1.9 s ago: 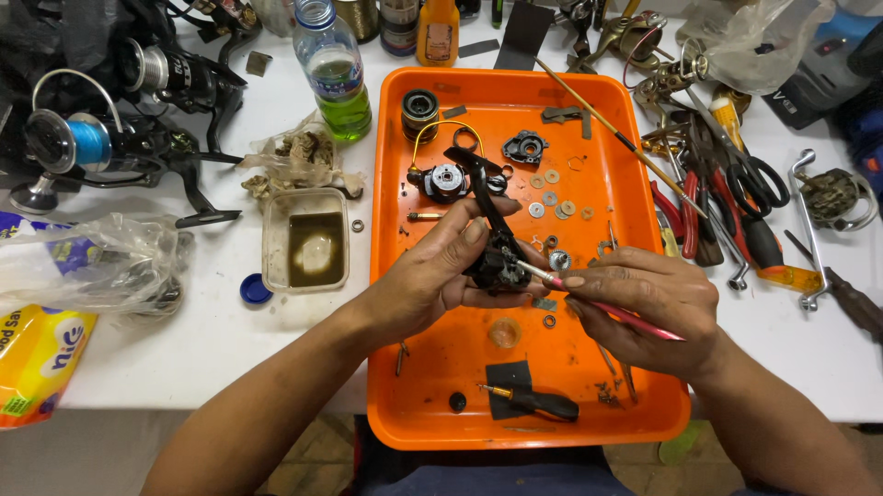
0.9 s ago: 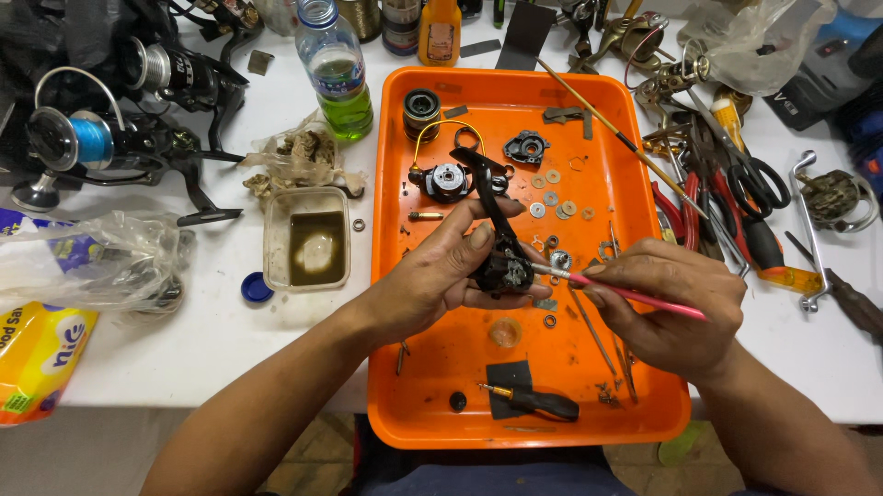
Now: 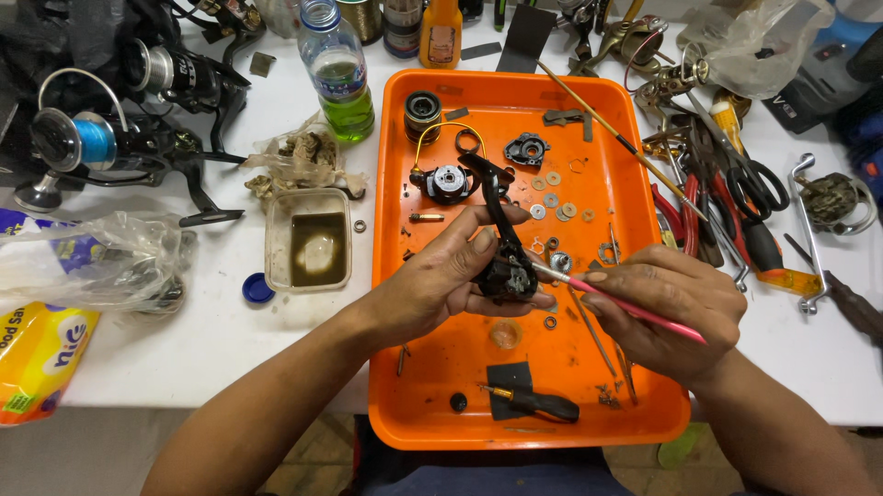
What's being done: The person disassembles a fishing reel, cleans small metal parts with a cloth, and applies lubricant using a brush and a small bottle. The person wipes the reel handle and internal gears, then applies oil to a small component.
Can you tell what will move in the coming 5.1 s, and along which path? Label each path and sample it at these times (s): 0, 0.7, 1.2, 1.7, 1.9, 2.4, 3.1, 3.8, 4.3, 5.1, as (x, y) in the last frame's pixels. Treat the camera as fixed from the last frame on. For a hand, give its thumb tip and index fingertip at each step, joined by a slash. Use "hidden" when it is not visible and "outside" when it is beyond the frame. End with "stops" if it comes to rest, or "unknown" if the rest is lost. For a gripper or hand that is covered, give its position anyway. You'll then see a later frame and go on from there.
black fishing reel body: (508, 269) (508, 270) (512, 270) (518, 273) (519, 275) (506, 272) (493, 296) (497, 309) (493, 315) (493, 320)
pink-handled brush: (614, 300) (618, 319) (625, 315) (626, 322) (627, 321) (658, 312) (621, 259) (573, 293) (564, 302) (562, 311)
left hand: (490, 236)/(525, 222) (489, 236)/(526, 225) (494, 249)/(535, 219) (497, 264)/(543, 216) (499, 266)/(546, 219) (493, 247)/(541, 220) (484, 220)/(545, 264) (485, 228)/(542, 283) (491, 232)/(545, 304) (497, 230)/(555, 301)
right hand: (580, 298)/(596, 277) (580, 308)/(603, 295) (596, 297)/(611, 293) (593, 304)/(606, 297) (593, 309)/(603, 296) (646, 309)/(642, 292) (540, 314)/(580, 266) (516, 326)/(535, 295) (509, 330)/(530, 308) (508, 332)/(528, 312)

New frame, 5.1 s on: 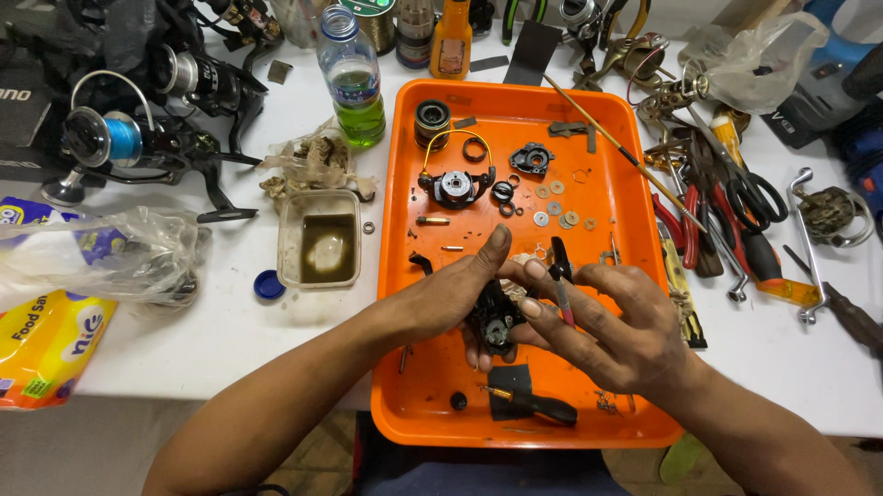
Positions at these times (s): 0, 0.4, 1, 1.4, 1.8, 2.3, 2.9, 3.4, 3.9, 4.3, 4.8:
black fishing reel body: (498, 316) (500, 320) (512, 283) (468, 226) (457, 212) (471, 241) (477, 252) (476, 253) (477, 255) (476, 251) (470, 235)
pink-handled brush: (566, 309) (614, 227) (630, 213) (644, 186) (578, 301) (564, 359) (559, 363) (558, 359) (555, 368) stops
left hand: (504, 227)/(558, 300) (499, 232)/(547, 292) (517, 238)/(528, 262) (452, 184)/(487, 199) (436, 174)/(472, 182) (479, 203)/(504, 214) (484, 209)/(510, 225) (476, 204)/(512, 225) (477, 204)/(513, 226) (474, 201)/(509, 222) (462, 186)/(489, 208)
right hand: (512, 329)/(532, 308) (560, 270)/(576, 223) (579, 240)/(591, 197) (647, 217)/(622, 167) (581, 331)/(587, 295) (565, 368)/(569, 359) (566, 383)/(568, 363) (547, 364)/(556, 352) (550, 377)/(554, 357) (573, 320)/(582, 291) (568, 235)/(582, 185)

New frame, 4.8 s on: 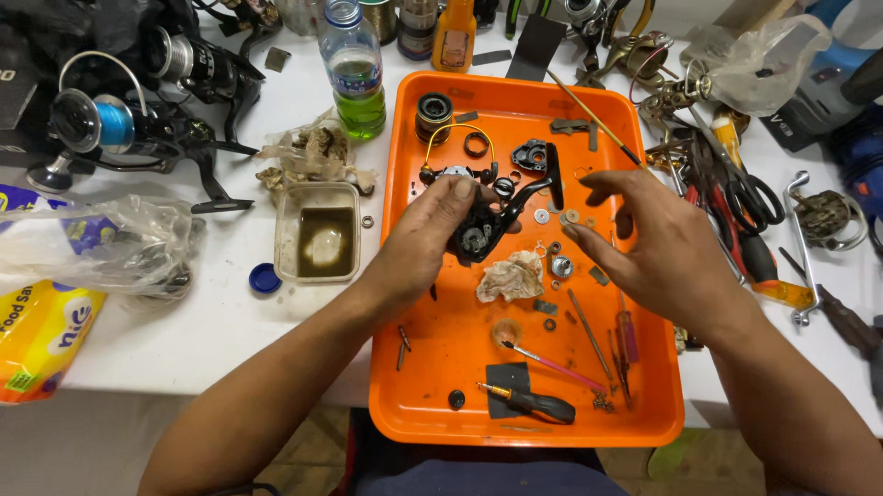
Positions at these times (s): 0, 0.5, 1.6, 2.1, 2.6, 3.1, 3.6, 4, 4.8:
black fishing reel body: (481, 230) (473, 256) (470, 303) stops
round silver drive gear: (560, 267) hidden (560, 265) (562, 268) (533, 264) (484, 211) (477, 195) (439, 154) (465, 172)
left hand: (467, 180)/(493, 203) (482, 197)/(465, 231) (491, 212)/(483, 213) (541, 294)/(548, 245) (534, 274)/(538, 247) (495, 225)/(488, 196) (486, 213)/(476, 178) (438, 160)/(438, 137) (473, 190)/(471, 157)
right hand: (571, 233)/(586, 182) (522, 237)/(520, 240) (569, 273)/(573, 258) (578, 259)/(566, 253) (605, 234)/(586, 230) (664, 160)/(660, 157) (655, 168)/(655, 166) (647, 172)/(647, 172) (657, 165)/(663, 164)

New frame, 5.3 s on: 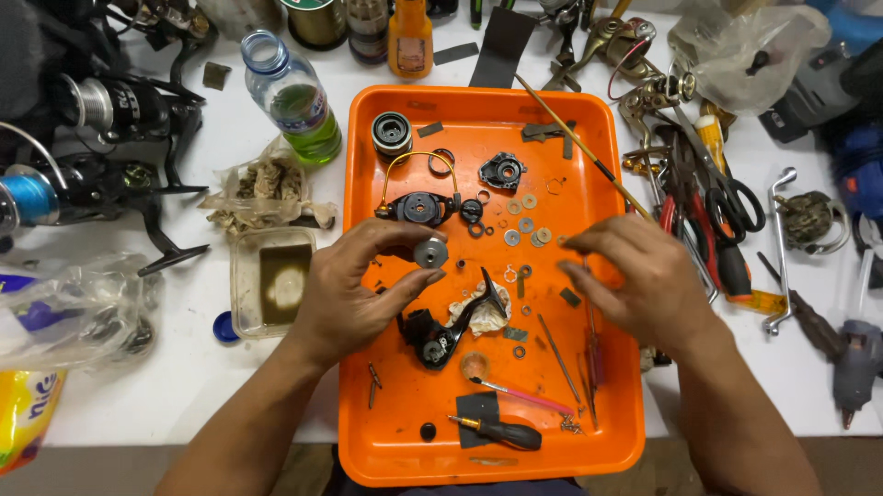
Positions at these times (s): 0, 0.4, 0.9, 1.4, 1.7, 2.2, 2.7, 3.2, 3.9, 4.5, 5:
pink-handled brush: (523, 395) (512, 391) (531, 376) (545, 398) (539, 368) (522, 374) (522, 377) (536, 368) (617, 310) (548, 345) (541, 362)
round silver drive gear: (430, 254) (427, 270) (442, 288) (432, 287) (411, 272) (446, 298) (452, 307) (456, 309) (465, 326) (484, 346) (487, 353)
left hand: (439, 273)/(427, 230) (434, 292)/(423, 257) (447, 303)/(442, 274) (442, 302)/(431, 276) (425, 293)/(410, 257) (454, 313)/(443, 282) (460, 324)/(452, 291) (461, 332)/(460, 293) (462, 338)/(471, 312) (492, 343)/(495, 333) (498, 353)/(498, 332)
right hand: (563, 260)/(568, 246) (513, 402)/(545, 384) (523, 390)/(531, 376) (540, 388)/(525, 404) (518, 385)/(504, 377) (498, 383)/(488, 374) (497, 386)/(484, 374) (516, 384)/(512, 369) (623, 334)/(604, 320) (515, 356)/(513, 364) (514, 366)/(509, 382)

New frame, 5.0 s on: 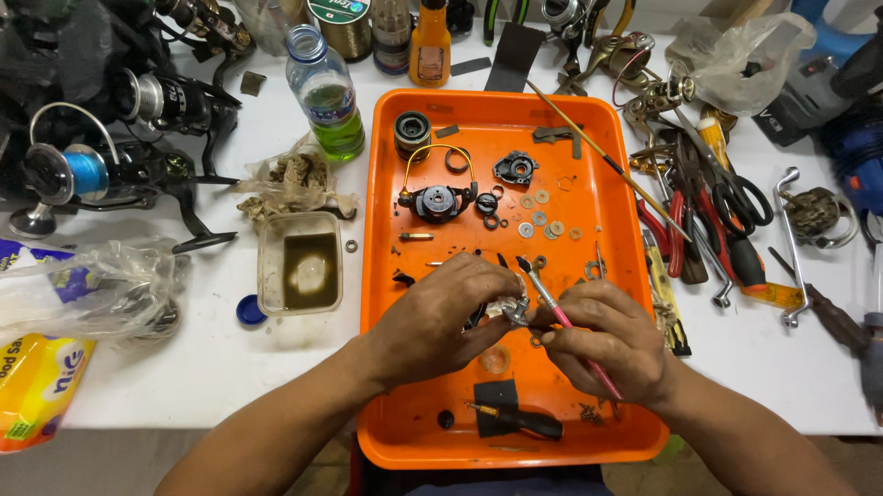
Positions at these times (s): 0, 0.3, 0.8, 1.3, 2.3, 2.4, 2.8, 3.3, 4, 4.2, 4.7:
pink-handled brush: (567, 325) (567, 337) (610, 313) (610, 303) (613, 291) (611, 293) (618, 287) (616, 293) (618, 274) (576, 277) (558, 283)
left hand: (524, 315)/(526, 287) (519, 330)/(528, 301) (518, 321)/(518, 291) (515, 308)/(514, 282) (515, 312)/(514, 283) (515, 308)/(519, 282) (513, 306)/(520, 280) (515, 311)/(519, 286) (510, 303)/(518, 287) (514, 306)/(522, 297) (507, 303)/(518, 309)
right hand: (541, 328)/(537, 340) (549, 349)/(548, 347) (607, 337)/(585, 315) (614, 301)/(579, 297) (626, 297)/(597, 287) (619, 296)/(590, 288) (635, 292)/(603, 284) (625, 298)/(596, 289) (626, 281)/(582, 273) (538, 320)/(544, 271) (525, 333)/(531, 277)

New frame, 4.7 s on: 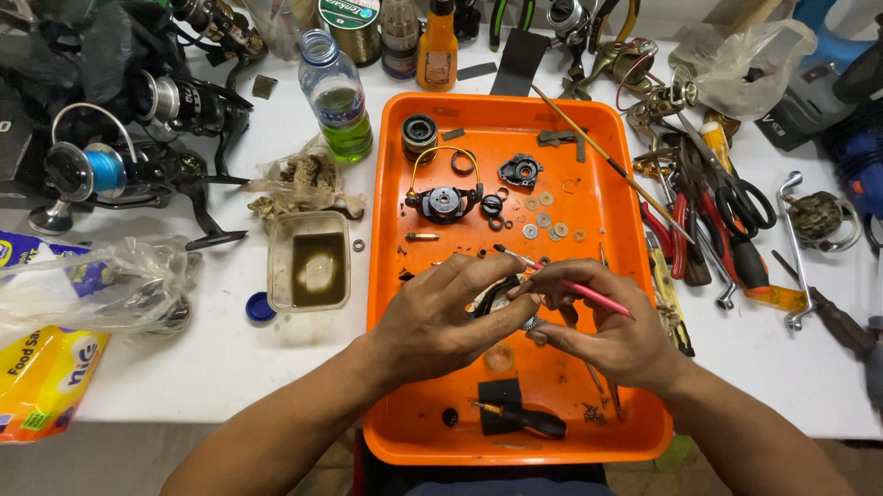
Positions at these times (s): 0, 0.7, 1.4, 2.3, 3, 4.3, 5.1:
pink-handled brush: (563, 281) (571, 291) (621, 312) (567, 354) (595, 244) (595, 269) (566, 286)
round silver drive gear: (530, 322) (526, 304) (486, 265) (487, 264) (532, 333) (563, 357) (563, 357)
left hand: (514, 299)/(524, 305) (528, 321)/(520, 290) (486, 280)/(481, 264) (486, 276)/(479, 264) (530, 348)/(534, 323) (452, 240)/(437, 246) (467, 285)/(457, 269)
right hand: (531, 330)/(537, 275) (529, 317)/(536, 280) (605, 316)/(578, 313) (547, 366)/(531, 359) (635, 292)/(583, 252) (595, 285)/(600, 265) (554, 297)/(585, 289)

